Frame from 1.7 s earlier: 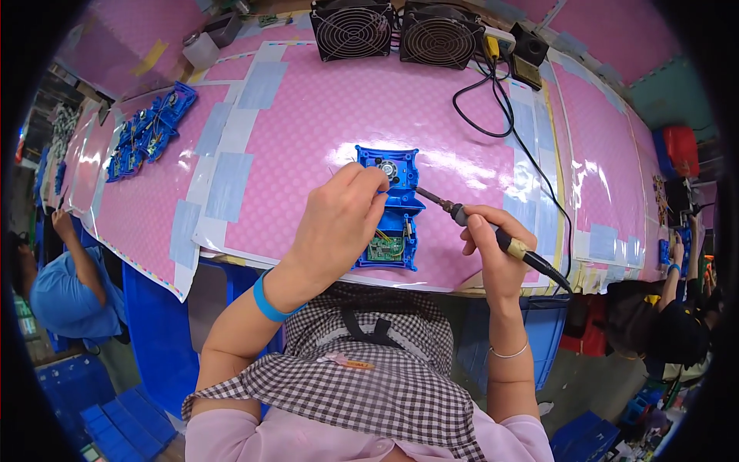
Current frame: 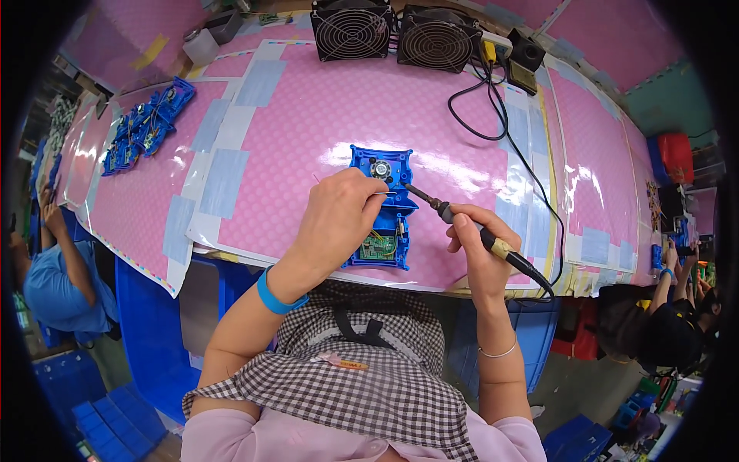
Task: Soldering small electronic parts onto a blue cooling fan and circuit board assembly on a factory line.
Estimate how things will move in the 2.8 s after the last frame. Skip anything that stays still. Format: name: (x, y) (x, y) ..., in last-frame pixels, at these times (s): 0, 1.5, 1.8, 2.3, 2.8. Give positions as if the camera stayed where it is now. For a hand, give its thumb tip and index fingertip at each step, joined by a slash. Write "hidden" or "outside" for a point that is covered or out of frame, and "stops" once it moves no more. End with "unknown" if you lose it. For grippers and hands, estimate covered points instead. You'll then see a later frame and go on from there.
soldering iron: (464, 223) (469, 227) (460, 225) (484, 222) (478, 227)
thin solder wire: (381, 193) (380, 191) (382, 190) (381, 190) (329, 186)
left hand: (379, 196)/(379, 188) (381, 193)/(381, 190) (380, 194)/(380, 189) (380, 191)/(380, 188) (326, 189)/(316, 183)
right hand: (457, 217)/(452, 207) (458, 224)/(459, 210) (449, 221)/(450, 208) (473, 220)/(475, 203) (470, 232)/(473, 215)

